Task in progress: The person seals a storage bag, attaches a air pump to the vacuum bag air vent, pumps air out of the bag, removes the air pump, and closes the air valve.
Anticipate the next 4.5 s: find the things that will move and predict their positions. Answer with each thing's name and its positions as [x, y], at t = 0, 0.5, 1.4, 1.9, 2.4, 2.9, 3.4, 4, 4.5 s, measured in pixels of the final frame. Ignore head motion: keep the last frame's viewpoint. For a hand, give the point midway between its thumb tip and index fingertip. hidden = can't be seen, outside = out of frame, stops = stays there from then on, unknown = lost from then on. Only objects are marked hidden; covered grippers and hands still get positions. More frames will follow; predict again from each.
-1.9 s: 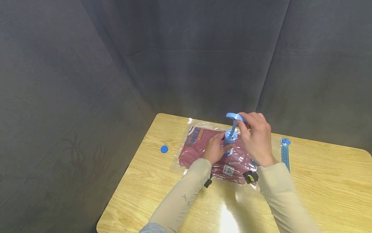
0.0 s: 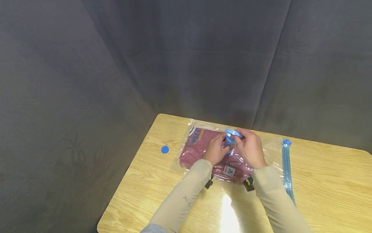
right hand: [233, 133] [233, 133] [234, 124] [235, 123] [234, 125] [231, 133] [230, 136] stops

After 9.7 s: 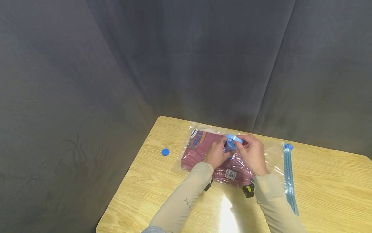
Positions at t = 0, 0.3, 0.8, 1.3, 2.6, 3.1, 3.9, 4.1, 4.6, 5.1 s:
left hand: [230, 144] [230, 143] [230, 142] [230, 142] [218, 158] [216, 161] [231, 143] [231, 144] stops

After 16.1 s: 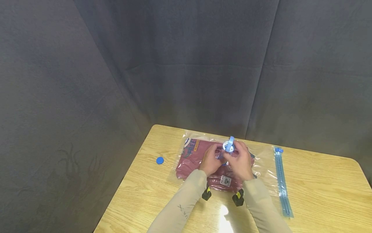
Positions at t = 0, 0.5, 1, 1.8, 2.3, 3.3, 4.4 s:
blue hand air pump: [226, 152] [227, 152] [231, 167] [233, 174] [241, 174] [294, 184] [305, 186]
left hand: [223, 150] [224, 150] [229, 168] [230, 176] [220, 167] [203, 168] [203, 169]
right hand: [225, 145] [226, 143] [234, 144] [232, 168] [240, 168] [289, 179] [298, 187]

